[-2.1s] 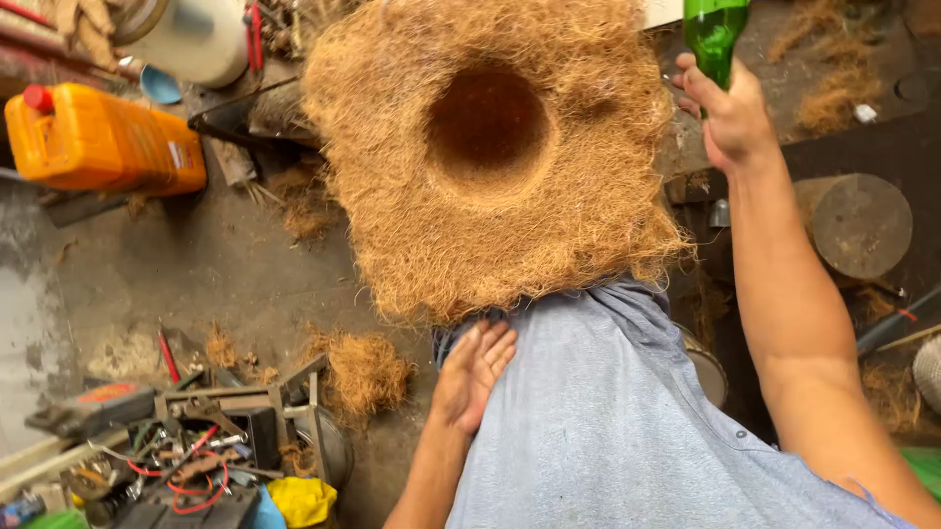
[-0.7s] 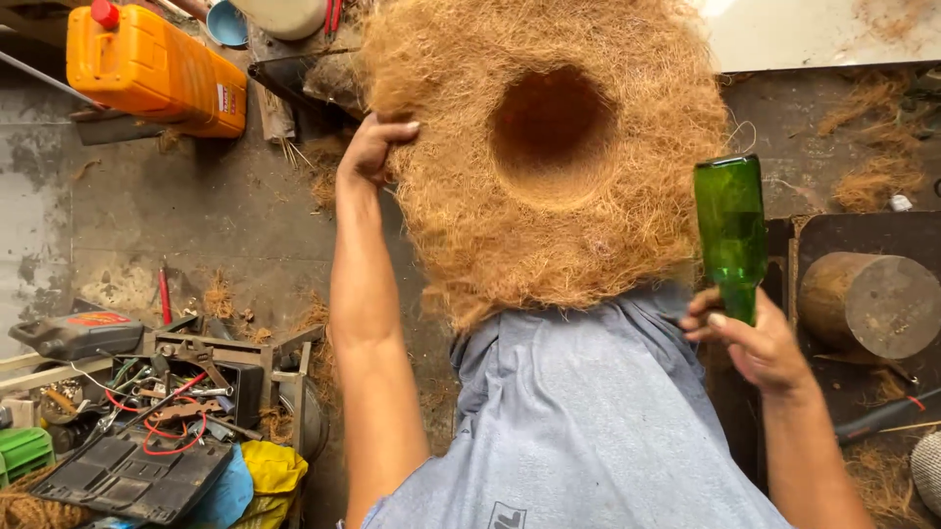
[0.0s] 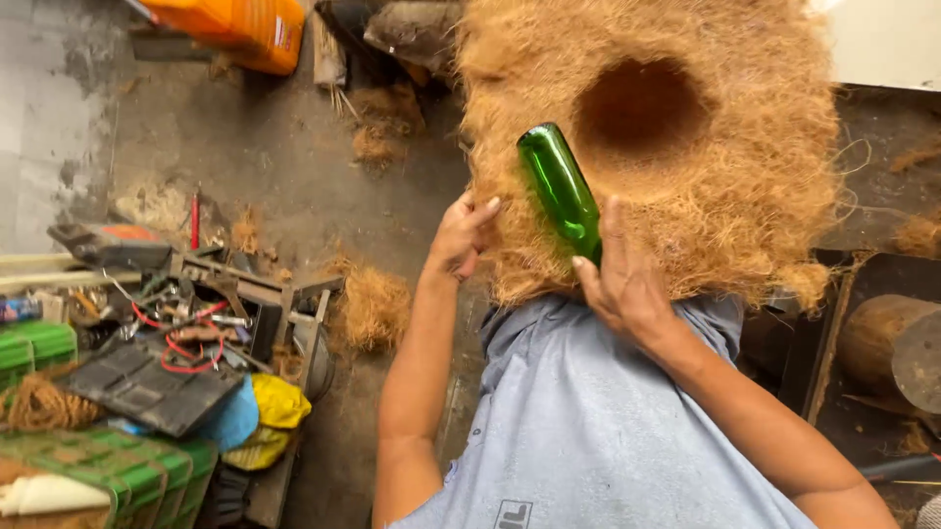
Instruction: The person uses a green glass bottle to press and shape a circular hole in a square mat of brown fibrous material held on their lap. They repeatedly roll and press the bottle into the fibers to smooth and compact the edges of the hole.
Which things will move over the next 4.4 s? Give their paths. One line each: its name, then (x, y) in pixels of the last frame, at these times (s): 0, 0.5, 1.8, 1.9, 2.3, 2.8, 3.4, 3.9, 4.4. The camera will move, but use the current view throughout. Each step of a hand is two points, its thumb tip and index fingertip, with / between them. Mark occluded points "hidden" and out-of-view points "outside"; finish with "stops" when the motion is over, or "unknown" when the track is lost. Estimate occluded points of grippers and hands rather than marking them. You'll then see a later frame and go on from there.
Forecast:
green glass bottle: (560, 188) (505, 207) (699, 214) (696, 235) (672, 269) (689, 291) (671, 241) (901, 35) (887, 87)
left hand: (493, 206)/(493, 192) (475, 198)/(494, 193) (681, 236)/(682, 177) (669, 271)/(678, 213) (650, 333)/(676, 293) (643, 321)/(662, 284) (587, 264)/(575, 203) (524, 210)/(471, 179) (493, 175)/(484, 154)
right hand: (580, 265)/(610, 197) (535, 283)/(500, 226) (754, 247)/(735, 192) (754, 243)/(730, 206) (748, 262)/(720, 247) (769, 300)/(748, 287) (693, 304)/(713, 274) (838, 100)/(848, 80) (831, 147)/(825, 137)

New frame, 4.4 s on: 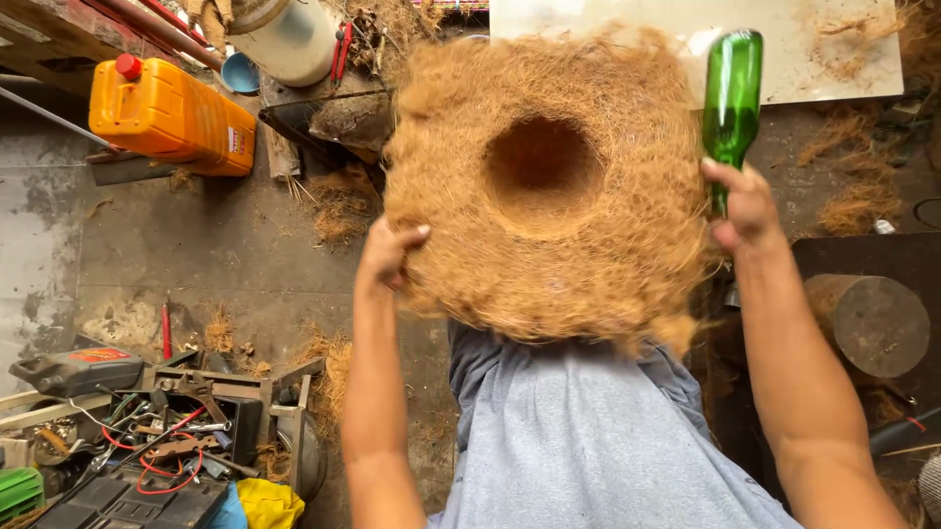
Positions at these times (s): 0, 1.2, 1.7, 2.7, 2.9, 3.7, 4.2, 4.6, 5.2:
green glass bottle: (731, 106) (577, 211) (573, 259) (533, 222) (500, 237) (471, 311) (539, 228) (595, 198) (552, 136)
square brown fiber mat with round hollow: (547, 182) (531, 164) (531, 164) (542, 176) (543, 169) (550, 176) (529, 177) (538, 181) (547, 177)
left hand: (429, 233)/(418, 217) (544, 128)/(536, 93) (574, 285)/(552, 231) (461, 276)/(378, 259) (454, 290)/(418, 275) (410, 297)/(436, 281) (423, 265)/(388, 231) (516, 243)/(476, 201) (526, 242)/(484, 199)
right hand: (703, 160)/(701, 152) (641, 218)/(639, 217) (614, 265)/(589, 228) (582, 270)/(572, 210) (542, 272)/(532, 225) (520, 343)/(486, 339) (574, 287)/(575, 222) (632, 210)/(638, 194) (562, 117)/(595, 120)

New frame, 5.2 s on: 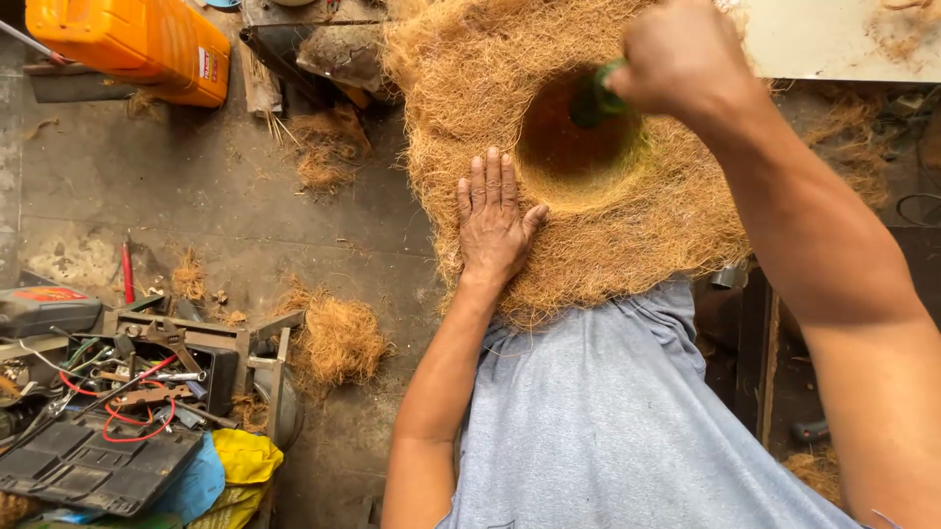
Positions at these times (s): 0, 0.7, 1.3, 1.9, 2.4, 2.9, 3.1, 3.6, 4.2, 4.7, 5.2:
green glass bottle: (600, 96) (524, 127) (549, 94) (565, 168) (529, 183) (497, 209) (506, 201) (508, 205) (507, 203) (521, 209) (525, 177)
left hand: (547, 210)/(507, 160) (523, 205)/(488, 160) (537, 212)/(502, 161) (459, 193)/(386, 185) (447, 205)/(438, 192) (439, 211)/(432, 196) (408, 184)/(420, 171) (396, 129)/(405, 122) (417, 85)/(411, 94) (459, 178)/(444, 164) (533, 172)/(520, 118)
right hand: (616, 75)/(652, 82) (517, 79)/(518, 77) (558, 82)/(559, 62) (622, 184)/(635, 176) (551, 230)/(565, 164) (547, 260)/(522, 211) (545, 256)/(540, 193) (546, 256)/(540, 196) (544, 252)/(540, 193) (558, 236)/(548, 184) (551, 184)/(545, 151)

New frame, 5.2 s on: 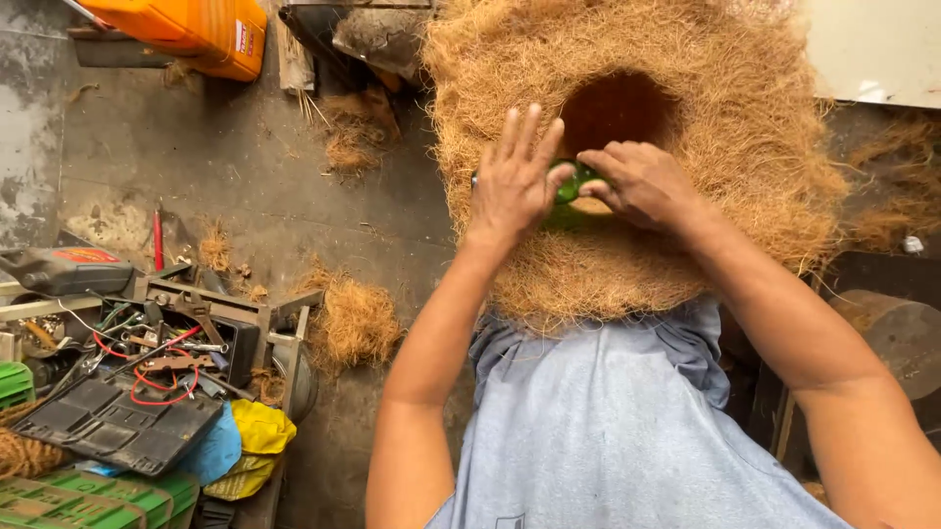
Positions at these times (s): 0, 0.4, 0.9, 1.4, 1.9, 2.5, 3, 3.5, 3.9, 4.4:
green glass bottle: (559, 181) (557, 169) (570, 235) (573, 185) (583, 195) (582, 156) (582, 207) (577, 236) (557, 183) (563, 269)
left hand: (569, 177)/(559, 119) (570, 144)/(546, 88) (580, 272)/(560, 211) (583, 156)/(552, 98) (589, 184)/(565, 141) (588, 117)/(560, 58) (590, 257)/(568, 183) (588, 283)/(582, 219) (567, 149)/(540, 117) (588, 342)/(567, 274)
right hand: (586, 191)/(582, 153) (578, 172)/(581, 152) (605, 250)/(599, 210) (592, 205)/(598, 163) (604, 215)/(614, 176) (606, 123)/(629, 144) (602, 237)/(599, 172) (600, 261)/(598, 203) (572, 198)/(577, 152) (600, 288)/(593, 237)

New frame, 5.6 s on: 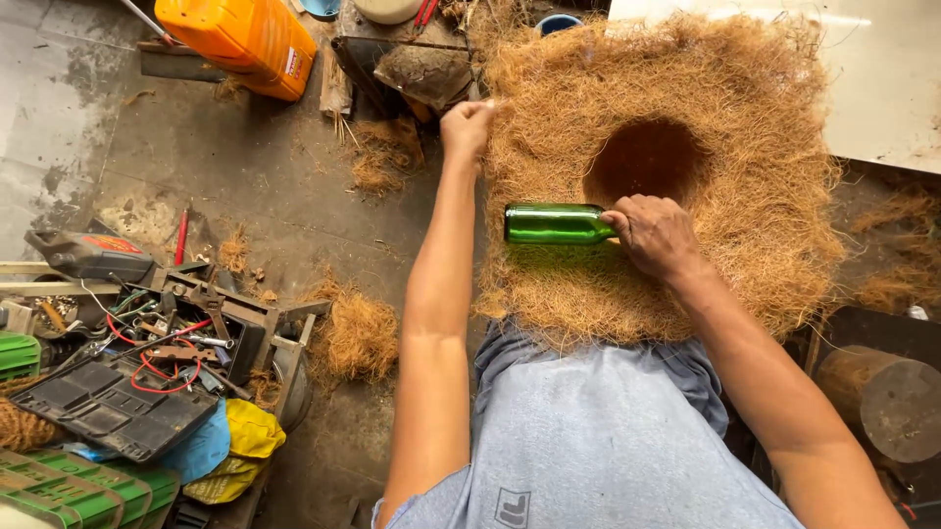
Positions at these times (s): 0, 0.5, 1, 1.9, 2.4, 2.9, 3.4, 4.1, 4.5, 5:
green glass bottle: (563, 225) (564, 223) (565, 221) (532, 142) (533, 133) (523, 110) (562, 172) (552, 224) (588, 241) (571, 308)
left hand: (494, 108)/(494, 109) (499, 85)/(496, 82) (497, 99)/(494, 101) (427, 119)/(498, 99) (424, 98)/(495, 79) (437, 74)/(507, 52) (477, 175)/(500, 169) (456, 195)/(468, 183) (596, 233)/(573, 190) (568, 383)/(568, 322)
right hand: (606, 219)/(622, 224) (606, 221)/(622, 228) (599, 248)/(610, 233) (554, 204)/(538, 159) (559, 192)/(580, 137) (531, 181)/(534, 122) (607, 221)/(600, 167) (629, 230)/(593, 202) (649, 257)/(619, 219) (637, 332)/(609, 290)

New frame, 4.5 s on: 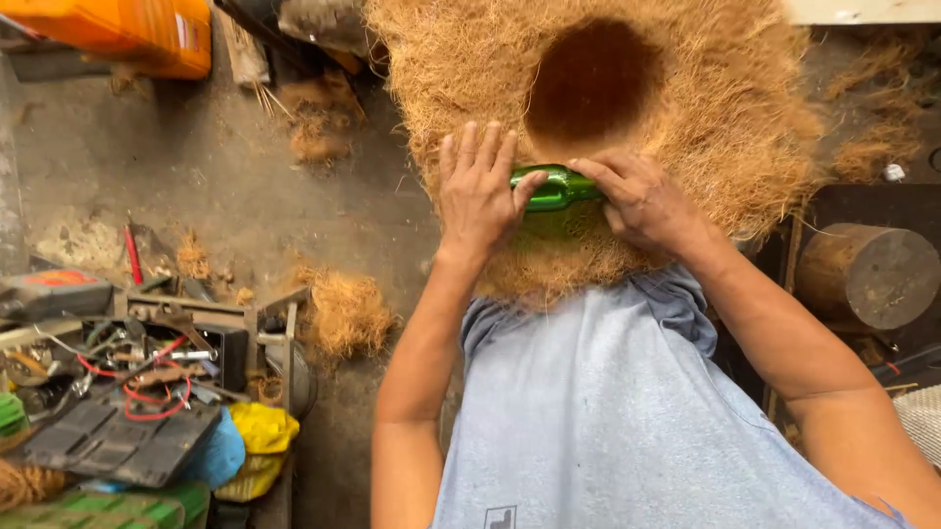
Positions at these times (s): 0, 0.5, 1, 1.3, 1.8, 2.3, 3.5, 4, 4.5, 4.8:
green glass bottle: (541, 188) (536, 265) (607, 197) outside (825, 33) (792, 96) (727, 95) (714, 111) (698, 107) (613, 166)
left hand: (547, 178)/(514, 133) (545, 345)/(534, 282) (465, 220)/(394, 183) (477, 193)/(426, 169) (450, 175)/(409, 139) (443, 124)/(377, 57) (585, 204)/(561, 148) (585, 203)/(562, 150) (594, 226)/(580, 160) (585, 158)/(578, 97)
right hand: (610, 192)/(570, 156) (610, 274)/(572, 237) (678, 229)/(659, 200) (778, 72)/(825, 52) (760, 107)/(775, 88) (769, 155)/(801, 152) (774, 123)/(767, 143) (749, 142)/(758, 138) (746, 154)/(758, 125) (650, 207)/(664, 165)

